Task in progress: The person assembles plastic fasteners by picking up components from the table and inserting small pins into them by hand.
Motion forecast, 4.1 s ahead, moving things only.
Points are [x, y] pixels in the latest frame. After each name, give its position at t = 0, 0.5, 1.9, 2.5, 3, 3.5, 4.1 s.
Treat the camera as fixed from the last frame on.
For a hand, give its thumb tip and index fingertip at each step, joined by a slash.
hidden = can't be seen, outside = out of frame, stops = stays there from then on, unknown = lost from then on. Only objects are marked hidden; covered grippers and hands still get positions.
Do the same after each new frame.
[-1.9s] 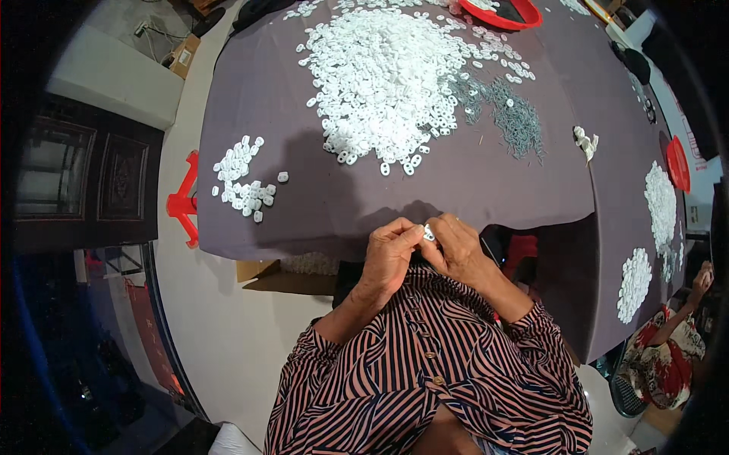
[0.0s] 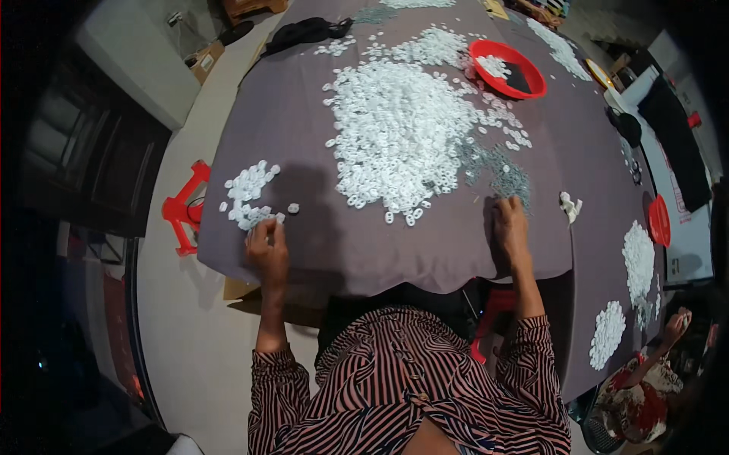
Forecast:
white oval plastic fastener piece: hidden hidden [392, 233] [399, 231] [433, 194] [446, 225] [439, 248]
left hand: [286, 237]/[282, 235] [296, 222]/[295, 219] [399, 245]/[393, 243] [406, 246]/[403, 243] [435, 220]/[438, 217] [449, 237]/[449, 237] [443, 261]/[442, 261]
right hand: [509, 218]/[509, 211] [517, 221]/[519, 218] [482, 237]/[478, 241] [476, 245]/[473, 253] [484, 247]/[480, 253] [479, 246]/[473, 248] [460, 255]/[452, 259]

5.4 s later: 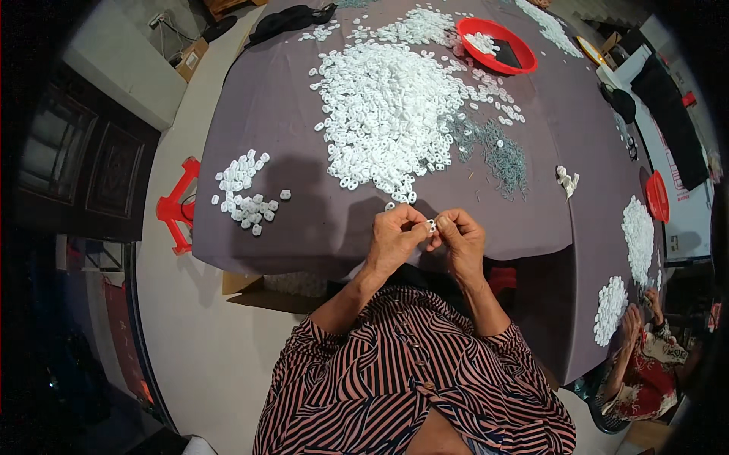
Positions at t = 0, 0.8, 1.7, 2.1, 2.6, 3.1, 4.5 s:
white oval plastic fastener piece: [431, 225] [427, 225] [427, 231] [431, 226] [429, 237] [423, 234] [389, 210]
left hand: [438, 237]/[435, 238] [433, 243]/[429, 242] [432, 245]/[428, 245] [439, 244]/[436, 242] [431, 250]/[433, 252] [430, 250]/[430, 252] [400, 226]/[396, 220]
right hand: [453, 231]/[445, 236] [445, 236]/[441, 244] [446, 240]/[441, 244] [452, 237]/[445, 241] [442, 245]/[432, 243] [439, 242]/[436, 248] [461, 232]/[454, 230]

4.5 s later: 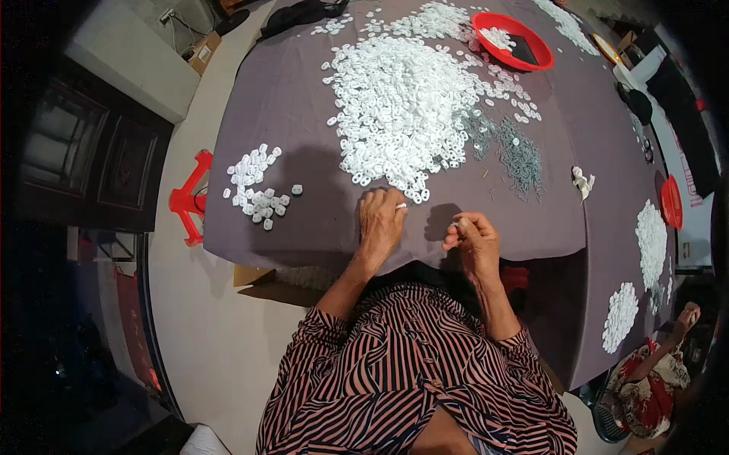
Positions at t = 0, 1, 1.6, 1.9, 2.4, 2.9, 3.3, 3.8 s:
white oval plastic fastener piece: [401, 206] [426, 234] [429, 236] [431, 233] [430, 237] stops
left hand: [412, 222]/[407, 216] [430, 246]/[435, 243] [432, 248]/[436, 246] [431, 246]/[435, 248] [428, 247]/[434, 251] [429, 247]/[434, 254] [431, 250]/[435, 256] [434, 251]/[439, 255]
right hand: [473, 231]/[465, 228] [450, 242]/[448, 236] [448, 243]/[447, 241] [450, 242]/[444, 241] [448, 248]/[444, 245] [451, 250]/[452, 237] [441, 262]/[447, 244] [440, 262]/[447, 246]

